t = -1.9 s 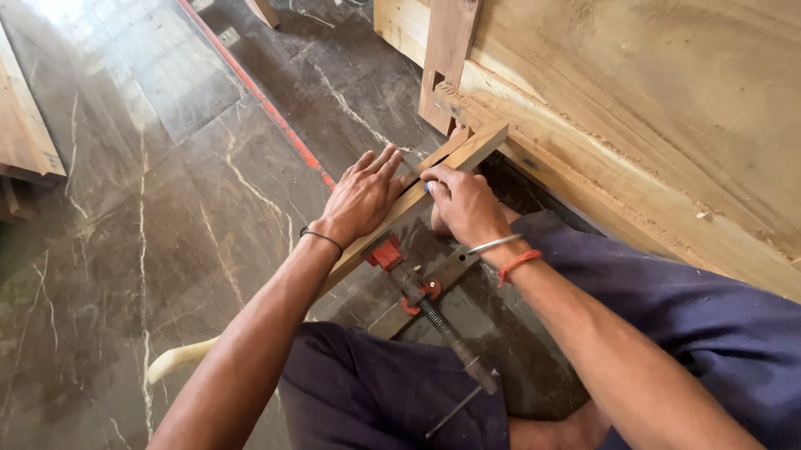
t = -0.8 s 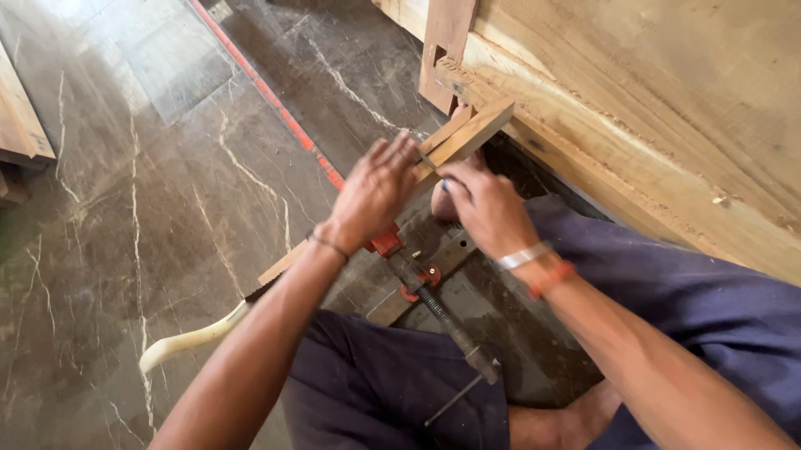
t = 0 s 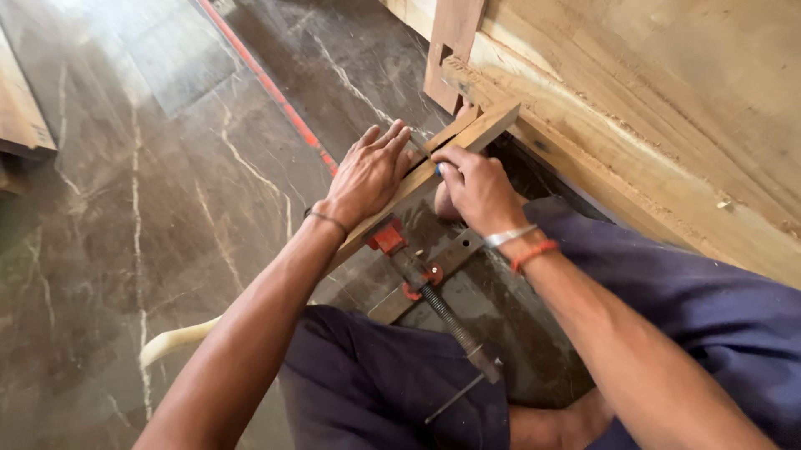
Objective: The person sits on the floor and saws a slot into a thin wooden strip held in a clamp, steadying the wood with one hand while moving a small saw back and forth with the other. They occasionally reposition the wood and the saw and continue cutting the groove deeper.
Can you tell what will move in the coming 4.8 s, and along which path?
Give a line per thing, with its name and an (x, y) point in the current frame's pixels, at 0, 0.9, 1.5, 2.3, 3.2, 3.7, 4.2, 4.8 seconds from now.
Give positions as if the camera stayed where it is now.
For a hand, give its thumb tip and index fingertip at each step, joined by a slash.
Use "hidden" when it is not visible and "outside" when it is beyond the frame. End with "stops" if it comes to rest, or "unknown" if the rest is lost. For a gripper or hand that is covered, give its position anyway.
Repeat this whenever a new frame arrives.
thin metal file blade: (425, 153) (495, 200) (498, 193) (449, 225) (411, 195) (407, 184) (408, 184) (419, 201)
blue plastic file handle: (441, 169) (525, 238) (518, 226) (484, 262) (435, 222) (423, 204) (423, 202) (439, 228)
left hand: (411, 155)/(407, 129) (469, 280)/(471, 260) (478, 308)/(445, 311) (464, 355)/(431, 370) (395, 184)/(399, 167) (394, 172)/(392, 158) (394, 172)/(392, 162) (406, 196)/(405, 175)
right hand: (440, 163)/(434, 155) (528, 237)/(513, 223) (520, 225)/(511, 211) (488, 268)/(475, 253) (431, 223)/(426, 202) (423, 205)/(418, 189) (424, 205)/(420, 189) (439, 229)/(432, 213)

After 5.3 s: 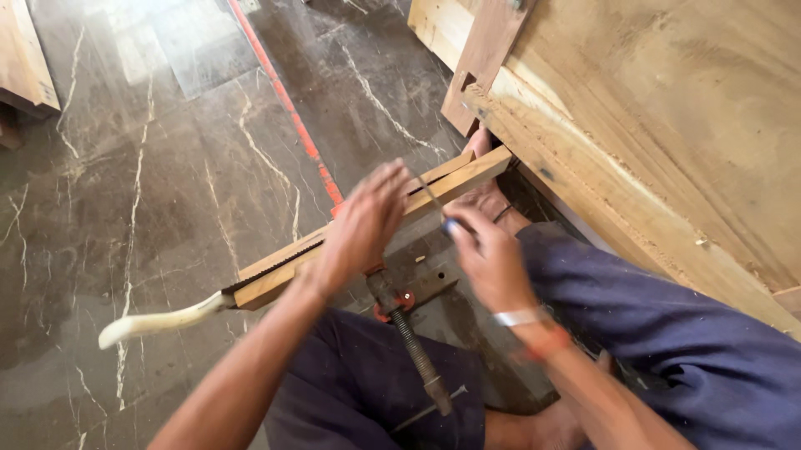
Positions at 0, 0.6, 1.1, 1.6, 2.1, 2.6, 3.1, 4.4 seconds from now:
thin metal file blade: (429, 194) (490, 234) (476, 250) (430, 208) (430, 203) (437, 223) (439, 222) (425, 208)
blue plastic file handle: (452, 226) (517, 276) (505, 290) (452, 239) (452, 233) (453, 248) (456, 248) (444, 233)
left hand: (404, 204)/(405, 178) (450, 313)/(417, 326) (455, 329)/(419, 344) (404, 201)/(405, 189) (408, 198)/(415, 185) (423, 223)/(422, 197) (424, 225)/(420, 198) (408, 203)/(413, 182)
right hand: (453, 223)/(450, 206) (516, 274)/(508, 259) (503, 290)/(495, 273) (454, 242)/(447, 227) (453, 241)/(447, 223) (458, 251)/(451, 234) (461, 248)/(453, 232) (443, 235)/(437, 217)

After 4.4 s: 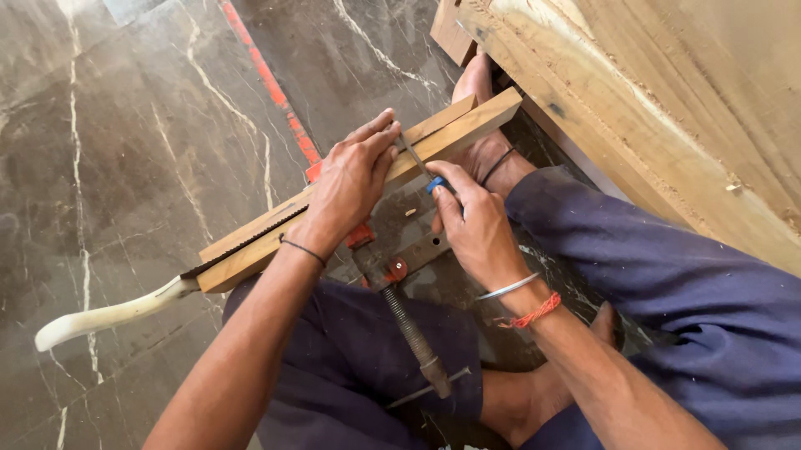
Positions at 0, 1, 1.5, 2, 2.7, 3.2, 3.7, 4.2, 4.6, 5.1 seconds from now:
thin metal file blade: (414, 155) (433, 157) (420, 149) (417, 151) (428, 238) (424, 234) (427, 240) (425, 238) (428, 241) (428, 229)
blue plastic file handle: (438, 186) (479, 239) (473, 294) (473, 294) (464, 286) (479, 271) (481, 288) (482, 291) (481, 292) (506, 259)
left hand: (394, 150)/(400, 124) (405, 153)/(408, 131) (400, 154)/(406, 131) (398, 147)/(401, 112) (425, 227)/(418, 195) (411, 218)/(400, 188) (410, 221)/(399, 192) (408, 220)/(398, 192) (415, 224)/(408, 196) (400, 217)/(408, 207)
right hand: (437, 187)/(429, 166) (473, 238)/(471, 227) (430, 157)/(431, 184) (431, 172)/(423, 196) (466, 278)/(474, 269) (476, 285)/(480, 260) (477, 300)/(477, 274) (478, 305)/(488, 289) (477, 305)/(485, 293) (517, 251)/(513, 237)

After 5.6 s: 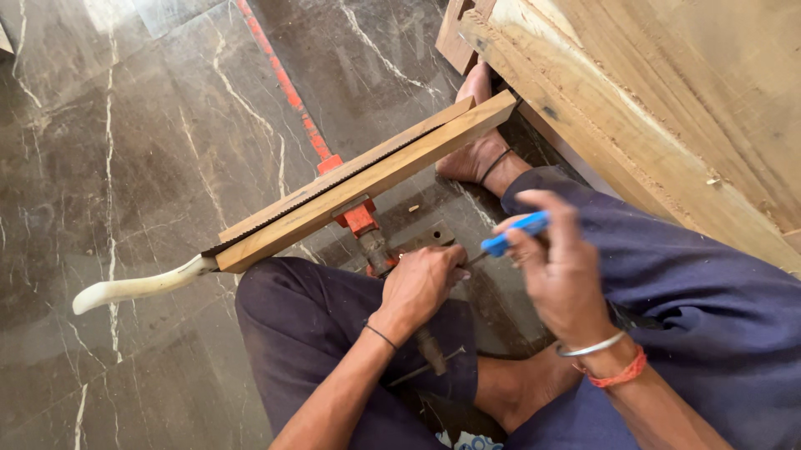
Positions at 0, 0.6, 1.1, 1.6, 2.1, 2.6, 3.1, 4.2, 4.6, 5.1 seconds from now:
thin metal file blade: (472, 261) (475, 254) (477, 247) (468, 242) (476, 223) (473, 218) hidden (412, 156) (421, 175) (423, 180)
blue plastic file handle: (516, 233) (480, 238) (491, 230) (489, 220) (510, 216) (501, 209) (503, 211) (441, 196) (445, 203) (446, 208)
left hand: (467, 274)/(454, 267) (448, 239)/(450, 221) (450, 236)/(448, 218) (451, 236)/(450, 224) (437, 231)/(438, 215) (437, 221)/(438, 212) (432, 225)/(432, 211) (392, 136)/(393, 119) (404, 139)/(394, 133) (402, 145)/(390, 147)
right hand: (511, 227)/(526, 191) (487, 226)/(491, 206) (493, 229)/(492, 209) (484, 208)/(486, 187) (509, 218)/(509, 202) (494, 187)/(495, 176) (505, 213)/(511, 195) (436, 205)/(435, 178) (449, 211)/(450, 202) (451, 214)/(453, 235)

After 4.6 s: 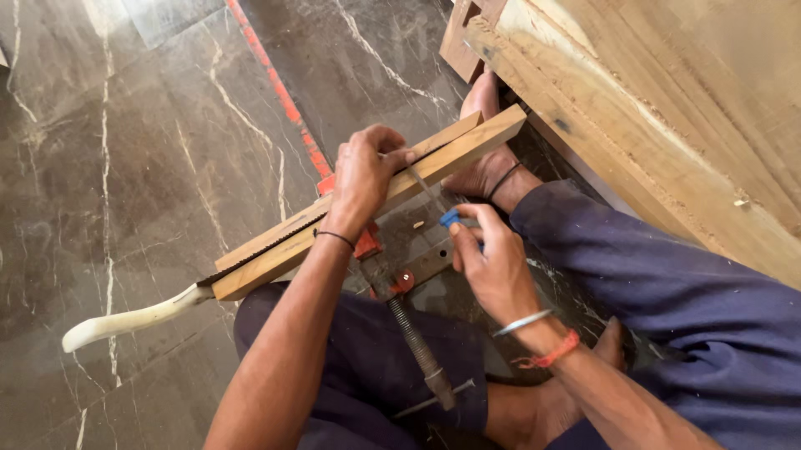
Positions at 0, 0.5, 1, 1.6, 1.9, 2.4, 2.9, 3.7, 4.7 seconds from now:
thin metal file blade: (425, 189) (428, 194) (421, 185) (404, 153) (416, 170) (412, 146) (411, 154) (429, 186) (417, 156)
blue plastic file handle: (452, 220) (453, 226) (443, 217) (425, 182) (436, 201) (431, 175) (428, 180) (450, 214) (435, 182)
left hand: (407, 150)/(397, 145) (406, 156)/(394, 158) (406, 143)/(396, 150) (395, 116)/(383, 125) (405, 132)/(395, 138) (405, 110)/(396, 118) (401, 117)/(391, 121) (411, 145)/(397, 148) (407, 111)/(397, 116)
right hand: (455, 228)/(456, 218) (457, 232)/(460, 252) (445, 224)/(452, 250) (423, 185)/(426, 213) (433, 203)/(440, 233) (433, 176)/(435, 207) (431, 179)/(431, 208) (451, 214)/(451, 244) (435, 177)/(437, 202)

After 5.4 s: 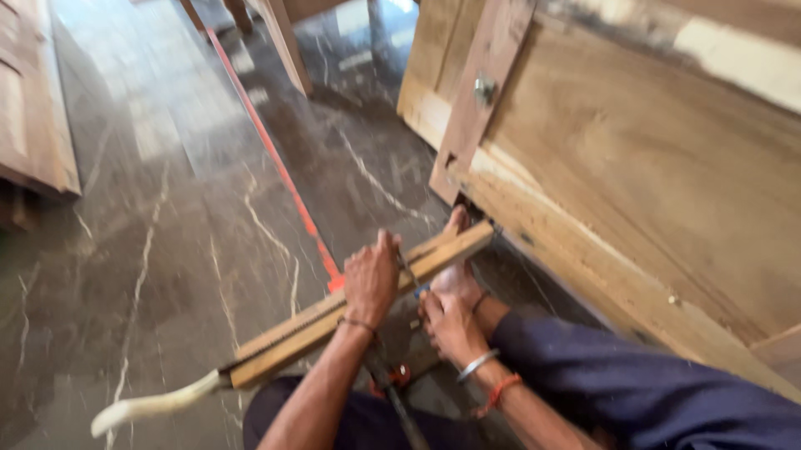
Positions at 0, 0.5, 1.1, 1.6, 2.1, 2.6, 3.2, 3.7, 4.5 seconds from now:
thin metal file blade: (408, 269) (400, 258) (413, 270) (418, 270) (424, 276) (424, 278) (410, 259) (409, 257) (413, 270)
blue plastic file handle: (422, 291) (413, 277) (430, 291) (436, 294) (439, 301) (441, 304) (425, 281) (425, 277) (428, 293)
left hand: (398, 242)/(386, 246) (390, 226)/(379, 234) (399, 243)/(400, 246) (405, 243)/(405, 241) (408, 244)/(408, 242) (409, 246)/(409, 242) (400, 229)/(400, 228) (398, 227)/(398, 225) (401, 242)/(394, 242)
right hand: (424, 292)/(423, 316) (411, 277)/(412, 301) (430, 292)/(434, 321) (441, 294)/(445, 324) (442, 299)/(443, 328) (443, 303)/(444, 332) (425, 280)/(427, 309) (424, 275)/(428, 302) (432, 294)/(432, 324)

